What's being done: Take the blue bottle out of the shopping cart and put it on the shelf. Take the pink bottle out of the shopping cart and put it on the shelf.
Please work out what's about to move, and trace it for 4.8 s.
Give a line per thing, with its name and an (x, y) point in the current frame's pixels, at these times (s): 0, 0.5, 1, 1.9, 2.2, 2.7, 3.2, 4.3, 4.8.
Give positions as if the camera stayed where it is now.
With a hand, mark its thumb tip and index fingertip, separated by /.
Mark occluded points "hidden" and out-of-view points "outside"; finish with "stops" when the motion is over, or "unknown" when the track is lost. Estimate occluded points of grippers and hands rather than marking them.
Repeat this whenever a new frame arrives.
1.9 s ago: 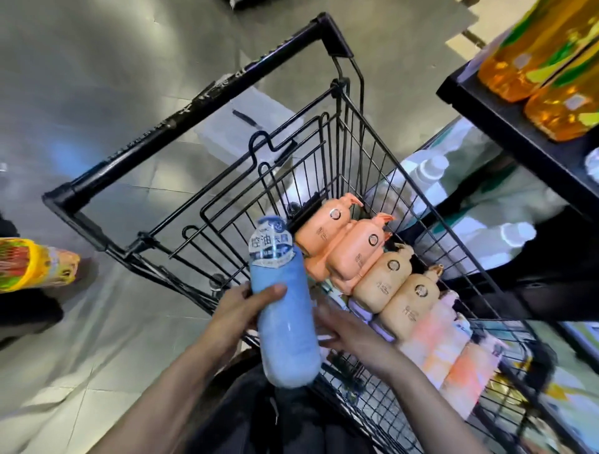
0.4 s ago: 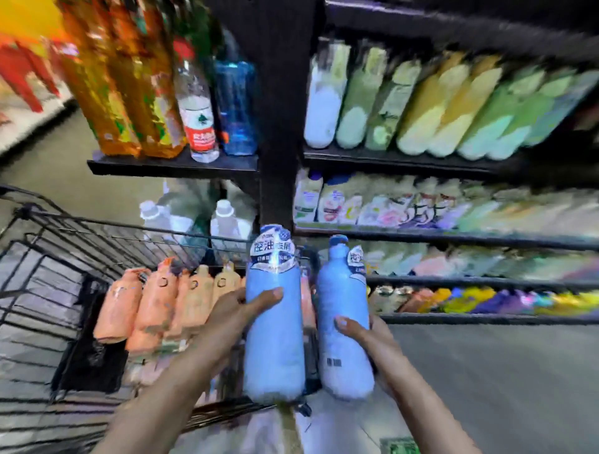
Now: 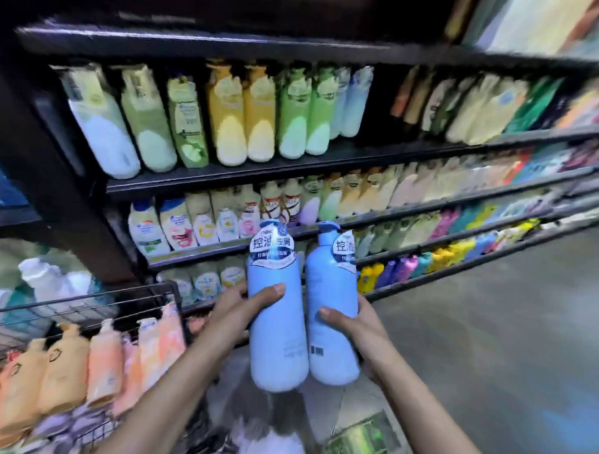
blue pump bottle: (277, 309) (367, 177) (376, 116) (367, 113) (362, 115) (353, 111) (350, 112) (350, 121) hidden
blue pump bottle: (332, 307) (408, 185) (398, 126) (379, 119) (373, 120) (361, 118) (361, 118) (371, 134) hidden
left hand: (287, 292)/(284, 291) (370, 172)/(360, 180) (380, 116)/(363, 114) (371, 129)/(346, 123) (366, 138)/(341, 132) (351, 136)/(343, 140) (356, 140)/(339, 144) (332, 278)/(303, 278) outside
right hand: (317, 318)/(322, 293) (396, 194)/(403, 181) (389, 134)/(395, 124) (378, 138)/(384, 117) (377, 143)/(378, 127) (367, 140)/(369, 135) (361, 144)/(365, 135) (340, 236)/(323, 228) (250, 385)/(222, 372)

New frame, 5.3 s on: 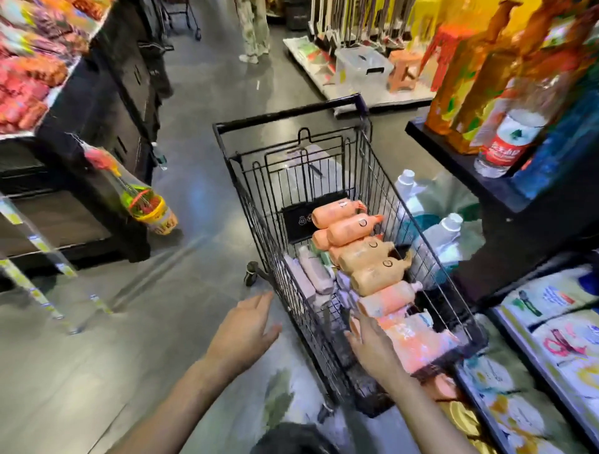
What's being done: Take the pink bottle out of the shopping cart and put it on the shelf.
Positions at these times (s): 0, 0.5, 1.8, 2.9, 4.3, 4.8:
pale pink pump bottle: (299, 278) (299, 278) (292, 243) (291, 223) outside hidden
left hand: (283, 320)/(272, 284) (280, 226)/(281, 210) (289, 206)/(287, 199) (298, 201)/(297, 201) unknown
right hand: (346, 331)/(354, 317) (312, 279)/(319, 285) (280, 245)/(297, 236) (300, 263)/(307, 270) unknown

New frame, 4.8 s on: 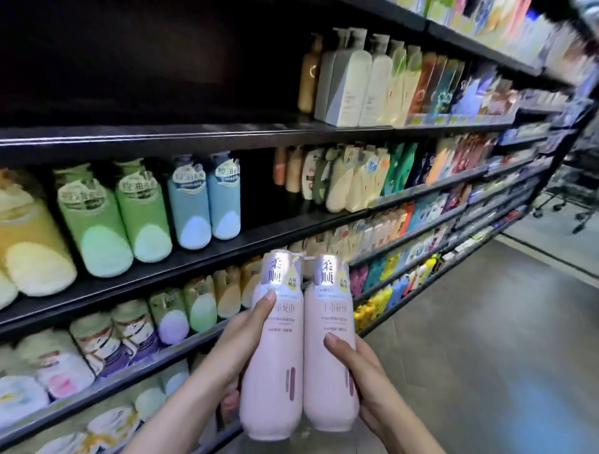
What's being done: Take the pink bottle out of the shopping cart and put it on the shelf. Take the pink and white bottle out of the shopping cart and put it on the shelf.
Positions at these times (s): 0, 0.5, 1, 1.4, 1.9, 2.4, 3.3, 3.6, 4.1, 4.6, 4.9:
pale pink pump bottle: (273, 348) (275, 237) (264, 202) (254, 199) (243, 197) (230, 196) (232, 193) (232, 193) hidden hidden hidden
pale pink pump bottle: (329, 344) (311, 222) (294, 188) (284, 189) (273, 187) (261, 186) (270, 172) hidden hidden hidden hidden
left hand: (280, 295)/(295, 309) (289, 208)/(290, 209) (275, 189)/(268, 180) (268, 194)/(251, 183) (260, 212)/(243, 201) (245, 197)/(225, 191) (279, 247)/(257, 231) (238, 400)/(189, 431) outside unknown
right hand: (323, 344)/(312, 325) (308, 221)/(299, 221) (290, 195)/(287, 197) (283, 201)/(281, 185) (272, 208)/(274, 194) (259, 196)/(260, 182) (287, 225)/(278, 212) (240, 337)/(219, 334) outside unknown

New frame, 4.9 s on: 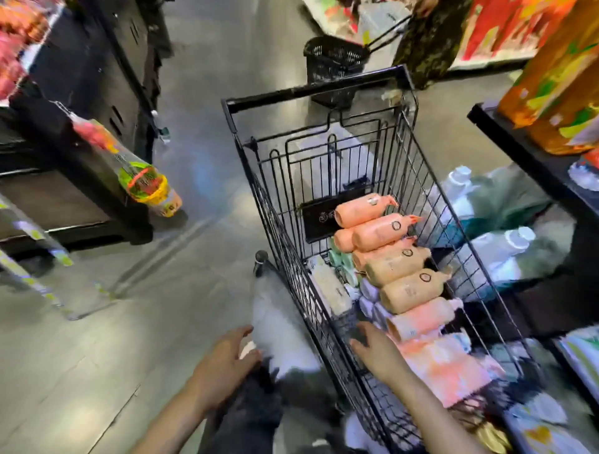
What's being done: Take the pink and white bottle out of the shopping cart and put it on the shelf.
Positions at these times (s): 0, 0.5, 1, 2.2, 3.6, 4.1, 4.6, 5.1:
cream white pump bottle: (330, 286) (330, 286) (322, 273) (300, 192) (341, 330) hidden hidden hidden
pale pink pump bottle: (313, 296) (313, 296) (313, 296) (305, 286) outside hidden hidden hidden
left hand: (260, 348)/(252, 323) (298, 198)/(300, 180) (307, 215)/(307, 206) (289, 159)/(310, 178) (405, 276)/(390, 340) unknown
right hand: (350, 341)/(353, 330) (323, 283)/(335, 283) (320, 285)/(329, 284) (298, 295)/(319, 288) outside unknown

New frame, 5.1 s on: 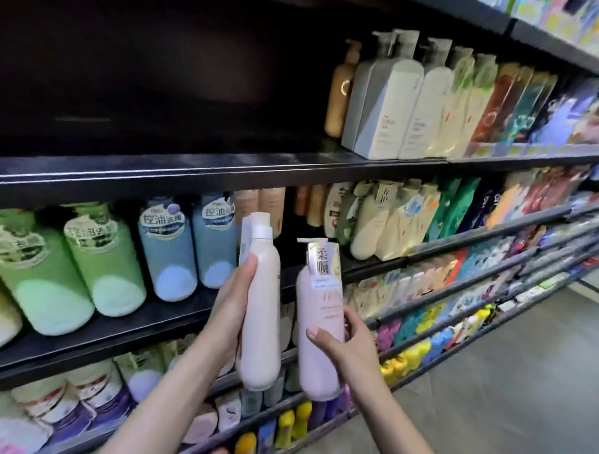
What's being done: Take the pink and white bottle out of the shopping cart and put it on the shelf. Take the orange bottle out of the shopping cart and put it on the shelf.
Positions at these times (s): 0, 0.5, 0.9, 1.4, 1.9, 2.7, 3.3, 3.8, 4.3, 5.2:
cream white pump bottle: (259, 304) (289, 235) (280, 231) (276, 234) (278, 234) (265, 228) (260, 230) stops
pale pink pump bottle: (320, 321) (316, 236) (306, 229) (307, 229) (307, 230) (294, 225) stops
left hand: (258, 252)/(273, 273) (286, 212)/(278, 230) (276, 227)/(263, 214) (287, 252)/(259, 238) (290, 261)/(263, 255) (271, 257)/(263, 270) (269, 264)/(261, 270) (282, 306)/(252, 290) outside unknown
right hand: (309, 337)/(321, 313) (306, 256)/(313, 237) (293, 250)/(308, 239) (293, 251)/(308, 232) (303, 258)/(308, 236) (292, 254)/(295, 261) (285, 256)/(303, 268) (301, 283)/(300, 259) outside unknown

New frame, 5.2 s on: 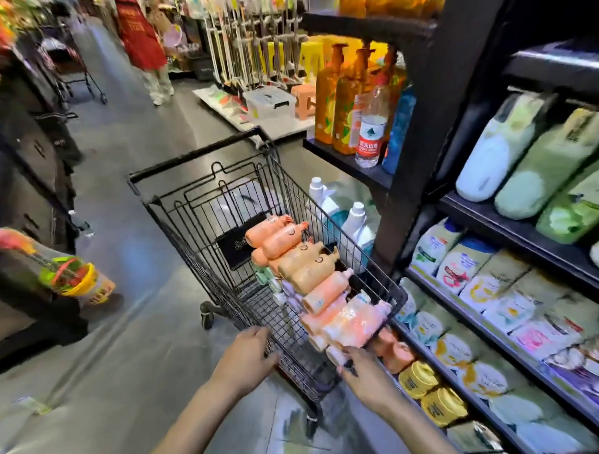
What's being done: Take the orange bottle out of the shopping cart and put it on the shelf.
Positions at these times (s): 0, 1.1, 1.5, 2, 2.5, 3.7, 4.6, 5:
orange pump bottle: (267, 230) (270, 223) (269, 227) (266, 228) (285, 245) outside outside outside
orange pump bottle: (284, 241) (281, 236) (278, 238) (281, 244) (308, 270) outside outside outside
left hand: (282, 346)/(272, 321) (264, 229)/(260, 223) (267, 237)/(258, 225) (264, 242)/(256, 225) (287, 245)/(283, 247) outside outside outside
right hand: (338, 364)/(341, 343) (274, 233)/(290, 247) (269, 236)/(284, 243) (274, 243)/(287, 248) (299, 261)/(317, 279) outside outside outside

